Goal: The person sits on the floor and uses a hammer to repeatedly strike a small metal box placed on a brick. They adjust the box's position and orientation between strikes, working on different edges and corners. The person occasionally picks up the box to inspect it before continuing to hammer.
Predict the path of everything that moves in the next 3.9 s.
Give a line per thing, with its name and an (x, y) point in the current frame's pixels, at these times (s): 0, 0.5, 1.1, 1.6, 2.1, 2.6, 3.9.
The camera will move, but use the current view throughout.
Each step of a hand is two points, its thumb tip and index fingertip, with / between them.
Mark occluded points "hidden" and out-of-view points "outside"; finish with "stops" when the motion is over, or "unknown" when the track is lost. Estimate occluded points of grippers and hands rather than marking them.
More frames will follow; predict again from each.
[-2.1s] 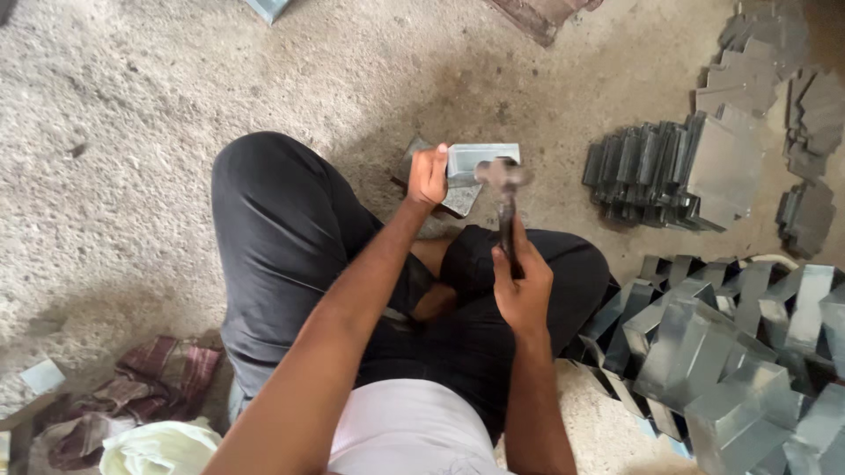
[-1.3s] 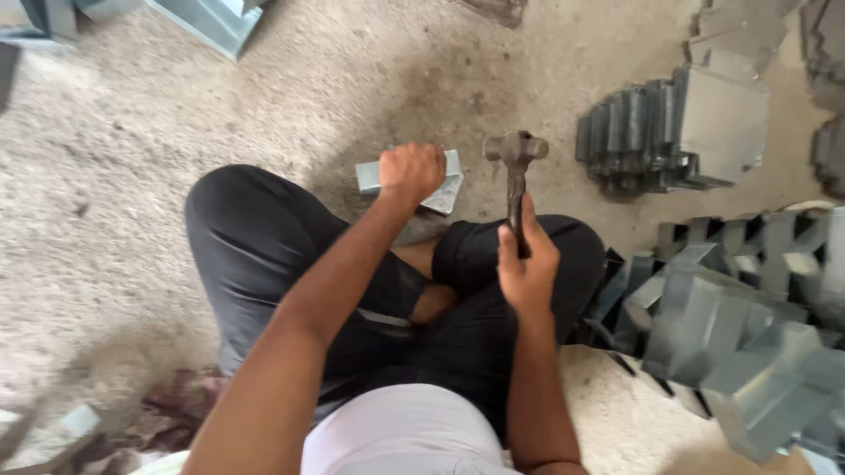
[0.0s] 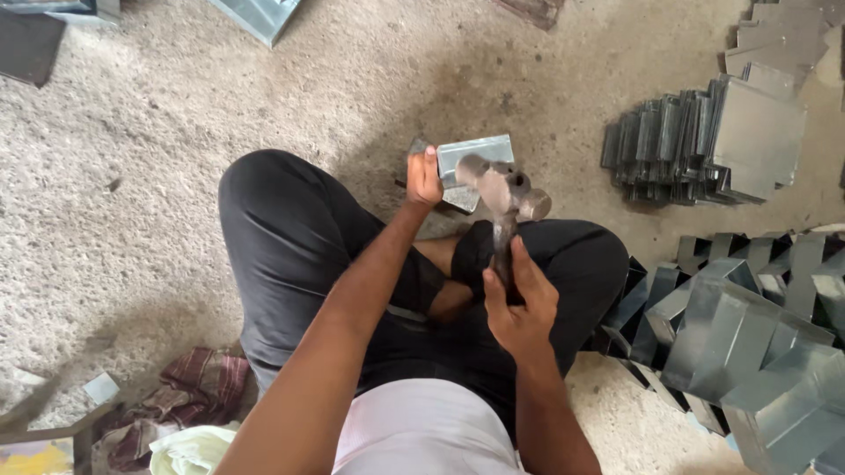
ball-peen hammer: (503, 231) (520, 241) (482, 200) (476, 201) (476, 203) (475, 214) (444, 115)
small sheet-metal box: (473, 160) (442, 152) (422, 178) (421, 178) (408, 141) hidden hidden
small sheet-metal box: (796, 422) (796, 422) (796, 422) (796, 422) (796, 422) (796, 422) (436, 166)
left hand: (435, 160)/(434, 150) (457, 144)/(453, 144) (402, 150)/(381, 136) (404, 162)/(386, 159) (384, 144)/(362, 129) (339, 91)/(359, 62) (438, 154)/(412, 140)
right hand: (490, 270)/(515, 238) (502, 269)/(530, 235) (470, 213)/(487, 184) (466, 210)/(485, 179) (470, 215)/(473, 200) (508, 239)/(525, 217) (436, 208)/(436, 195)

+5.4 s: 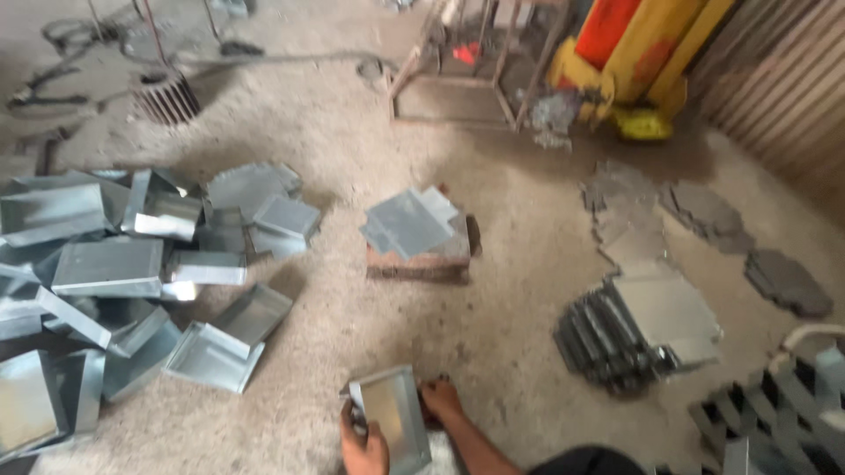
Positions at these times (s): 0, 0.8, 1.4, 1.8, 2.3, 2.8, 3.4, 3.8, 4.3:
ball-peen hammer: (425, 391) (500, 366) (513, 459) outside outside outside outside outside outside
small sheet-metal box: (391, 420) (387, 443) (423, 464) outside outside (424, 469) (425, 468) (455, 440) (454, 423)
left hand: (373, 422)/(353, 399) (360, 441)/(345, 415) (395, 438)/(395, 427) (415, 445)/(430, 422) (423, 446)/(439, 425) (443, 444)/(440, 433) (440, 442)/(438, 432) (430, 458)/(420, 436) (438, 453)/(418, 431)
right hand: (421, 379)/(425, 384) (527, 372)/(517, 386) (500, 436)/(504, 410) outside/(491, 450) (482, 472)/(487, 436) (517, 472)/(524, 433) (501, 472)/(502, 432) outside/(528, 456) outside/(451, 445)

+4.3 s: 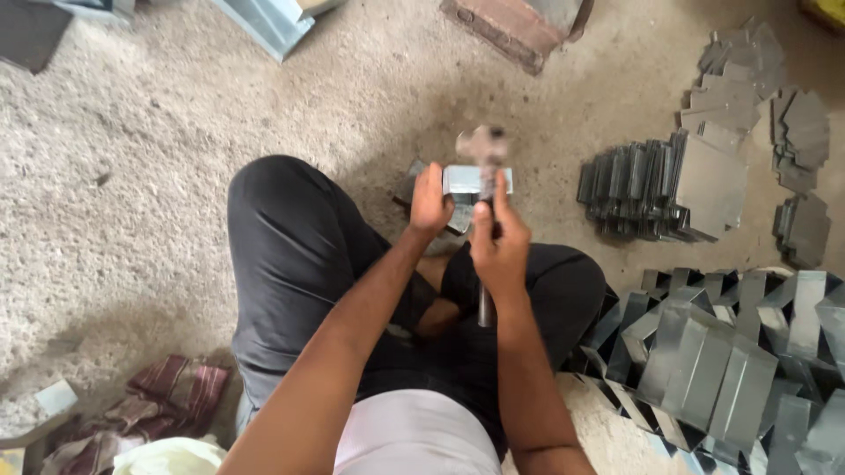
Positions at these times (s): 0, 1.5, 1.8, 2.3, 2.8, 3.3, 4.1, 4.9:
ball-peen hammer: (486, 208) (502, 244) (502, 213) (506, 229) (492, 249) (554, 258) (485, 226) (480, 255)
small sheet-metal box: (475, 182) (421, 211) (429, 208) (430, 211) (428, 205) (467, 188) (477, 191) (435, 203)
left hand: (446, 199)/(441, 172) (403, 197)/(402, 175) (405, 200)/(408, 167) (408, 203)/(411, 172) (458, 226)/(458, 209) (432, 169)/(430, 186) (440, 170)/(436, 192) (455, 196)/(460, 166)
right hand: (480, 211)/(498, 176) (495, 237)/(513, 211) (492, 215)/(505, 187) (495, 235)/(509, 214) (486, 238)/(499, 218) (539, 265)/(581, 239) (475, 244)/(488, 211) (473, 245)/(490, 228)

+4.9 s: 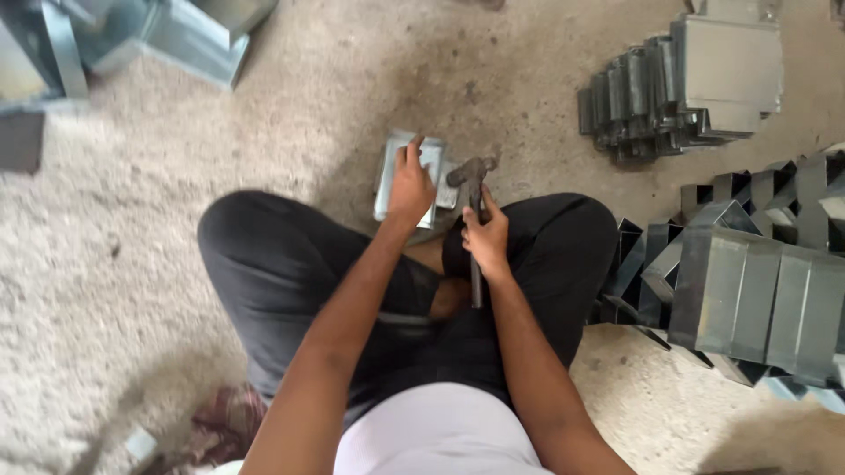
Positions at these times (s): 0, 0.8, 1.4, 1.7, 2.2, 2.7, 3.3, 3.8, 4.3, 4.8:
ball-peen hammer: (475, 218) (470, 219) (474, 196) (460, 201) (485, 210) (480, 176) (479, 193) (492, 230) (423, 197) (479, 201)
small sheet-metal box: (408, 179) (403, 202) (414, 210) (412, 205) (404, 166) (407, 166) (407, 164) (431, 155) (442, 160) (440, 165)
left hand: (427, 165)/(422, 132) (391, 173)/(410, 153) (402, 178)/(419, 155) (405, 177)/(420, 152) (419, 164)/(426, 138) (422, 161)/(423, 146) (422, 159)/(422, 149) (407, 176)/(401, 151) (413, 175)/(407, 149) (417, 177)/(413, 150)
right hand: (463, 211)/(480, 185) (457, 210)/(474, 186) (465, 194)/(475, 162) (453, 201)/(456, 168) (472, 202)/(486, 174) (476, 178)/(491, 139) (473, 197)/(483, 166) (480, 250)/(500, 207) (416, 206)/(415, 162) (466, 203)/(479, 164)

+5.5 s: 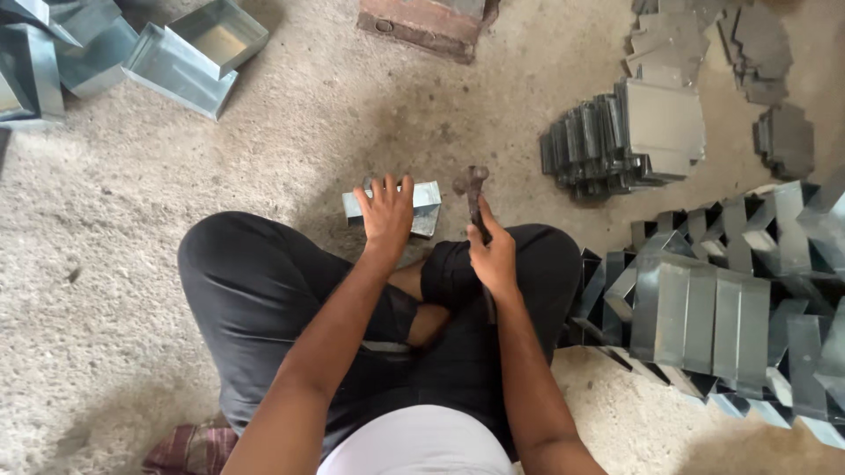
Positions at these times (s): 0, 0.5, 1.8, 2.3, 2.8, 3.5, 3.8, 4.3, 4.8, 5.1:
ball-peen hammer: (479, 224) (473, 216) (504, 239) (452, 303) (529, 281) (439, 235) (449, 241) (456, 252) (446, 231) (450, 239)
small sheet-metal box: (391, 202) (392, 207) (388, 211) (432, 198) (432, 194) (439, 206) (436, 200) (382, 209) (392, 233) (396, 224)
left hand: (399, 198)/(402, 187) (399, 202)/(402, 189) (414, 191)/(405, 203) (397, 178)/(395, 200) (392, 190)/(396, 192) (400, 200)/(400, 194) (395, 193)/(401, 205) (414, 221)/(415, 202) (420, 231)/(395, 177) (418, 217)/(392, 178)
right hand: (472, 231)/(484, 202) (465, 226)/(473, 195) (481, 256)/(511, 227) (438, 300)/(452, 266) (489, 284)/(496, 268) (432, 248)/(438, 211) (445, 256)/(451, 219) (445, 247)/(468, 220) (440, 237)/(457, 204) (446, 251)/(458, 222)

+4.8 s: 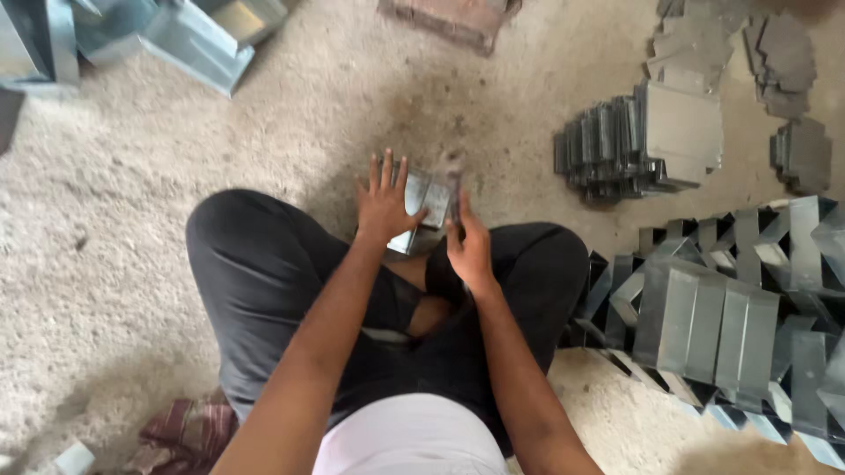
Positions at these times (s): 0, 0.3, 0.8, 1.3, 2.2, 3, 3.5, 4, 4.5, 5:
ball-peen hammer: (454, 211) (459, 218) (459, 220) (458, 220) (461, 216) (460, 231) (458, 229) (444, 257) (429, 246) (436, 241)
small sheet-metal box: (400, 211) (405, 202) (398, 203) (397, 201) (389, 158) (390, 166) (387, 162) hidden hidden hidden
small sheet-metal box: (681, 317) (681, 317) (681, 317) (681, 317) (681, 317) (681, 317) (681, 317) (681, 317) (681, 317) (644, 298)
left hand: (428, 210)/(404, 154) (428, 195)/(400, 155) (381, 197)/(359, 180) (373, 188)/(356, 180) (408, 167)/(399, 118) (390, 158)/(373, 122) (364, 173)/(352, 163) (119, 36)/outside (601, 306)/(583, 266) (622, 279)/(617, 249)
right hand: (448, 217)/(465, 183) (455, 231)/(468, 201) (451, 219)/(464, 190) (450, 218)/(463, 190) (452, 220)/(467, 194) (452, 234)/(465, 208) (449, 231)/(462, 203) (437, 258)/(451, 232) (411, 253)/(436, 220) (418, 249)/(440, 217)

